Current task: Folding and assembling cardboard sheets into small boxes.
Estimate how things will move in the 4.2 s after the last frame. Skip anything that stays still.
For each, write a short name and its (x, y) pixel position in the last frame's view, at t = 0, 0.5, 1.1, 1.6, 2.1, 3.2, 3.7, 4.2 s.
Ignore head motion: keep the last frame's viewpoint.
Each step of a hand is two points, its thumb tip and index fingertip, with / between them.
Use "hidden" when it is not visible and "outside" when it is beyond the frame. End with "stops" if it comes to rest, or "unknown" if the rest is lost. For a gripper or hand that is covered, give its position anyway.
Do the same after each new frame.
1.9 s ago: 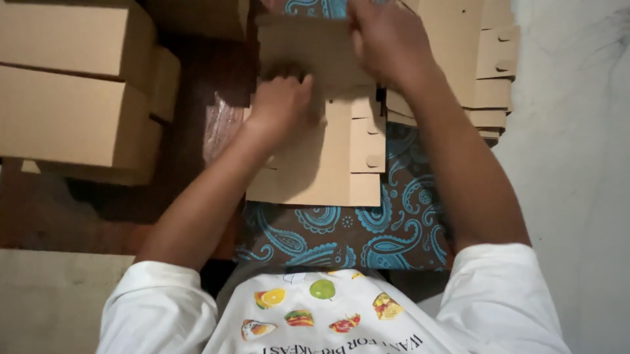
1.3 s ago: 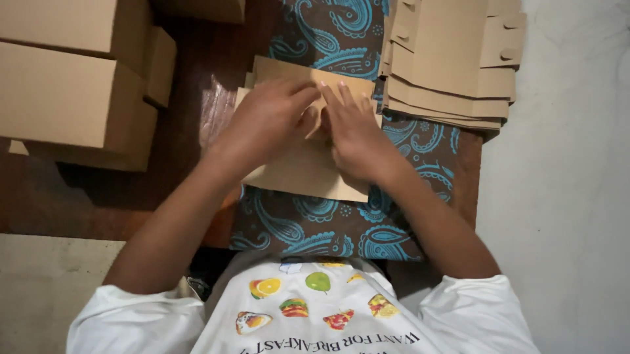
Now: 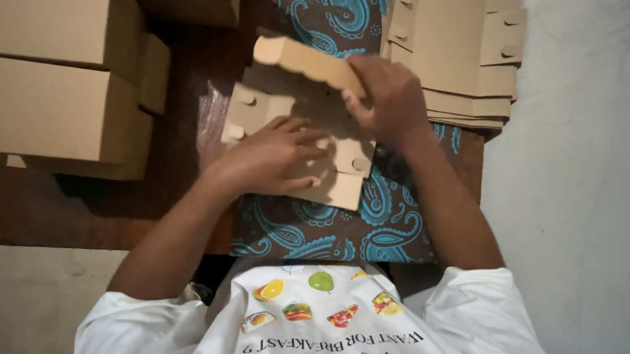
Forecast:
die-cut brown cardboard box sheet: (305, 113) (308, 105) (312, 127) (315, 134) (311, 130) (310, 126) (298, 120) (308, 85)
left hand: (315, 183)/(325, 159) (318, 152)/(331, 116) (312, 138)/(318, 105) (317, 136)/(316, 91) (305, 130)/(288, 75) (281, 101)/(281, 77) (218, 45)/(269, 68) (277, 104)/(256, 56)
right hand: (348, 87)/(347, 62) (366, 100)/(345, 83) (334, 181)/(331, 167) (320, 120)/(320, 95) (327, 111)/(334, 88) (327, 196)/(278, 160) (356, 63)/(327, 49) (298, 154)/(275, 115)

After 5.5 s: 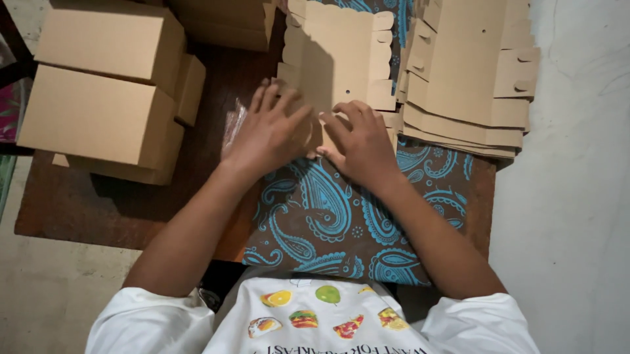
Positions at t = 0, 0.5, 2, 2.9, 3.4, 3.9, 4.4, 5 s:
die-cut brown cardboard box sheet: (335, 88) (335, 90) (337, 112) (334, 117) (335, 113) (344, 109) (344, 113) (333, 137)
left hand: (304, 153)/(310, 112) (299, 154)/(303, 114) (289, 100)/(273, 70) (330, 162)/(310, 107) (313, 171)/(318, 103) (322, 160)/(353, 72) (319, 158)/(347, 134) (329, 150)/(334, 142)
right hand: (321, 151)/(322, 118) (330, 160)/(325, 123) (375, 137)/(386, 113) (335, 164)/(342, 122) (342, 167)/(341, 129) (339, 167)/(361, 105) (359, 189)/(386, 169) (355, 207)/(344, 184)

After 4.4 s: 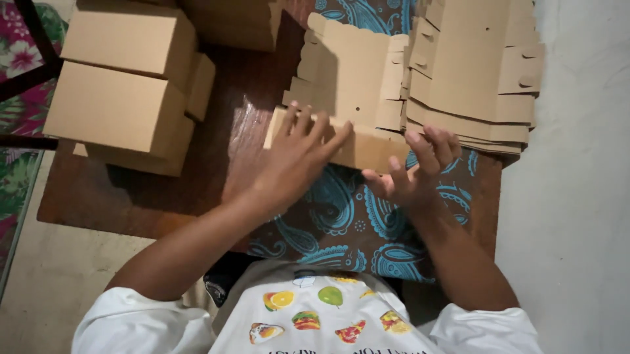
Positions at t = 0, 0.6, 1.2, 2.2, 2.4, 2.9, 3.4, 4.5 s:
die-cut brown cardboard box sheet: (346, 106) (336, 129) (338, 127) stops
left hand: (322, 151)/(349, 126) (332, 142)/(337, 135) (371, 86)/(386, 26) (370, 60)/(375, 56) (369, 58)/(372, 54) (371, 60)/(374, 60) (377, 58)/(379, 55) (382, 63)/(390, 58)
right hand: (360, 178)/(385, 157) (356, 197)/(346, 176) (353, 202)/(349, 195) (382, 59)/(383, 50) (379, 66)/(379, 56) (380, 60)/(379, 54) (383, 59)/(378, 54) (383, 58)/(385, 51)

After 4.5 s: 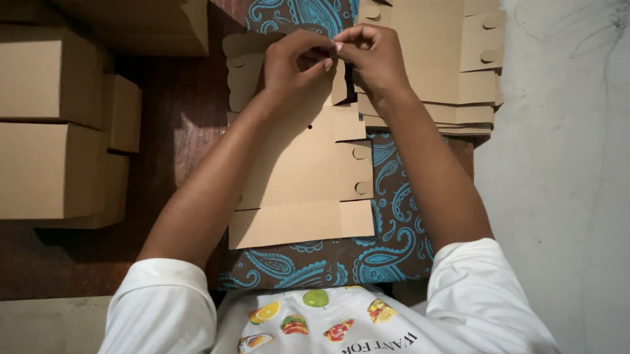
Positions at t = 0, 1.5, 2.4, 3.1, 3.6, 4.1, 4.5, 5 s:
die-cut brown cardboard box sheet: (299, 139) (300, 139) (299, 137) (294, 137) (290, 139) (291, 139) (286, 144) (287, 147)
left hand: (333, 58)/(340, 53) (328, 62)/(331, 53) (306, 46)/(299, 45) (246, 64)/(251, 41) (257, 56)/(256, 54) (238, 54)/(241, 44) (244, 49)/(248, 42) (242, 48)/(248, 45)
right hand: (333, 49)/(335, 41) (327, 54)/(329, 53) (344, 56)/(338, 23) (282, 75)/(271, 28) (279, 82)/(261, 44) (271, 83)/(260, 56) (270, 86)/(258, 51) (271, 86)/(260, 59)

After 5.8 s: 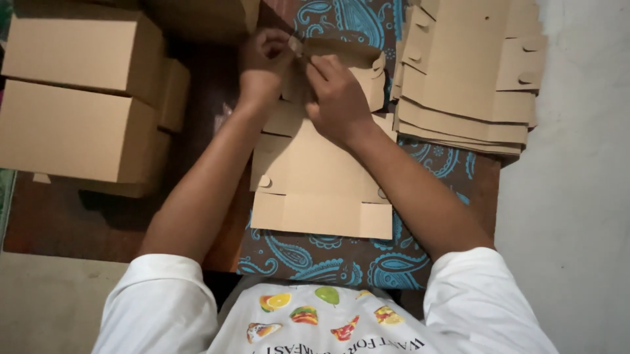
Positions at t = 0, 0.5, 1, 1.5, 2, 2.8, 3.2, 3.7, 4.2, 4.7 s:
die-cut brown cardboard box sheet: (323, 144) (322, 140) (321, 141) (321, 142) (324, 139) (325, 138) (325, 139) (325, 146) (329, 137) (323, 100)
left hand: (293, 45)/(289, 40) (295, 41)/(287, 36) (296, 46)/(291, 38) (299, 40)/(292, 41) (301, 44)/(302, 45) (298, 48)/(302, 44) (297, 48)/(301, 44) (292, 50)/(299, 48) (345, 95)/(347, 99) (351, 130)/(350, 99)
right hand: (315, 92)/(308, 69) (313, 100)/(313, 74) (311, 97)/(313, 73) (312, 98)/(309, 67) (313, 78)/(312, 45) (315, 82)/(310, 51) (317, 84)/(312, 39) (310, 102)/(315, 81) (375, 63)/(391, 24) (387, 36)/(398, 43)

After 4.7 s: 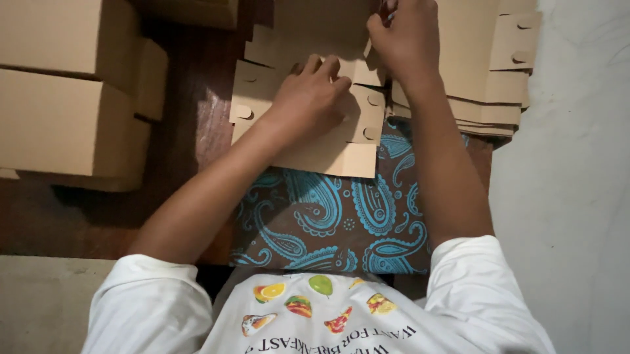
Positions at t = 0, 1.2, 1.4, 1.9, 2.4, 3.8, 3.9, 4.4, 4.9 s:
left hand: (342, 117)/(341, 85) (355, 107)/(361, 65) (360, 100)/(360, 61) (360, 101)/(370, 73) (349, 98)/(349, 97) (355, 100)/(359, 91) (353, 101)/(358, 93) (364, 102)/(369, 85) (364, 103)/(372, 86)
right hand: (378, 17)/(390, 23) (402, 58)/(386, 56) (375, 90)/(368, 70) (373, 98)/(367, 79) (387, 90)/(379, 70) (374, 103)/(391, 83) (373, 100)/(388, 80) (368, 81)/(377, 69) (369, 83)/(380, 70)

